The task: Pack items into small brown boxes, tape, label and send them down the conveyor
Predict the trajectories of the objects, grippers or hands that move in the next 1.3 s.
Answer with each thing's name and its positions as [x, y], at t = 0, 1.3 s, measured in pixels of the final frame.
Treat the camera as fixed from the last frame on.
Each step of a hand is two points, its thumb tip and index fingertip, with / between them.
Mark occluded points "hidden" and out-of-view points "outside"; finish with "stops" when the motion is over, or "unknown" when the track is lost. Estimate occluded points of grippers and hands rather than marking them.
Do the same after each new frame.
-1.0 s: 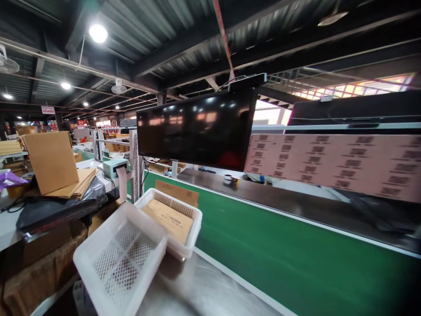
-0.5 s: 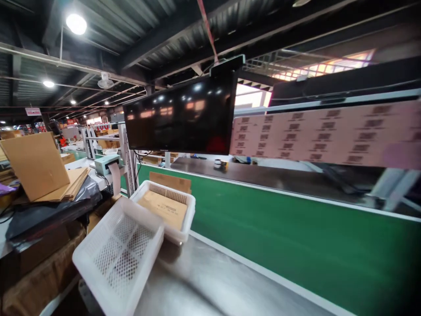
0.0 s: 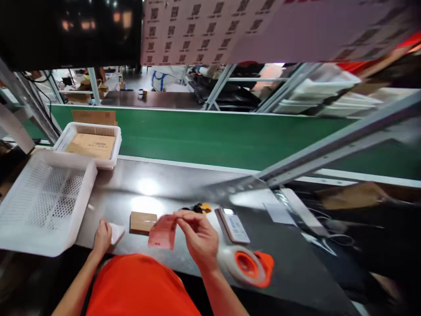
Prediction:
left hand: [110, 224]/[114, 226] [128, 233]/[137, 218]
right hand: [175, 218]/[179, 219] [140, 227]/[137, 215]

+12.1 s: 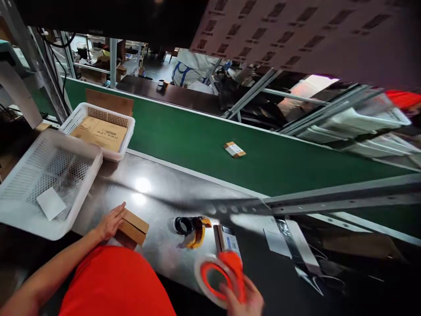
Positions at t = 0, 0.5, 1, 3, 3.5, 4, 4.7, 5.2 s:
small brown cardboard box: [132, 229] [129, 224] hidden [129, 232] [126, 229] [132, 224] [123, 222] [123, 222]
orange tape dispenser: hidden [145, 231] [139, 230] [161, 250] [164, 254] [158, 224] [160, 214] [160, 214]
clear bubble wrap bag: [69, 187] [69, 187] [69, 187] [69, 187] [69, 187] [69, 187] [62, 192] [34, 188]
white shipping label: [51, 203] [51, 203] [51, 203] [51, 203] [51, 203] [51, 203] [41, 203] [49, 201]

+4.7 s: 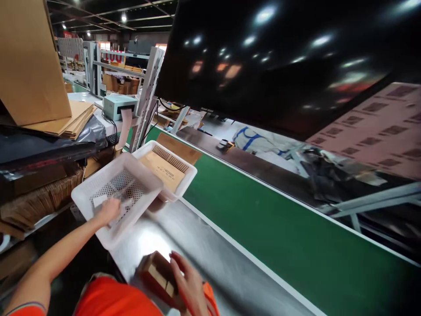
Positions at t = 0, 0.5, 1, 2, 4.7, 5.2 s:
clear bubble wrap bag: [118, 204] [105, 189] [122, 208] [176, 267] [190, 275] [185, 284]
small red flat packet: hidden hidden [143, 208] [205, 282] [173, 272] [173, 280]
white shipping label: [101, 204] [106, 204] [112, 205] stops
left hand: [119, 209]/[120, 209] [102, 188]/[104, 185] unknown
right hand: [173, 259]/[168, 254] [110, 222]/[111, 215] [137, 201]/[138, 204] [199, 281]/[196, 271] unknown

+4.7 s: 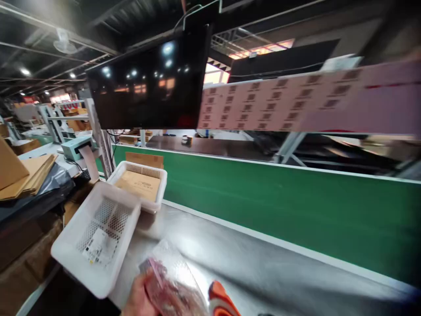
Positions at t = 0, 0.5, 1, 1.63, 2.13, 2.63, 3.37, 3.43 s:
small brown cardboard box: [172, 287] [172, 287] [172, 287] [170, 301] [171, 296] [173, 294] outside outside
orange tape dispenser: [222, 302] [222, 302] [222, 302] [222, 302] [222, 302] [222, 302] [220, 314] [217, 314]
clear bubble wrap bag: [176, 281] [175, 295] [173, 310] [164, 303] [166, 294] [175, 300] hidden hidden
small red flat packet: [164, 288] [167, 296] [170, 306] hidden hidden hidden hidden hidden

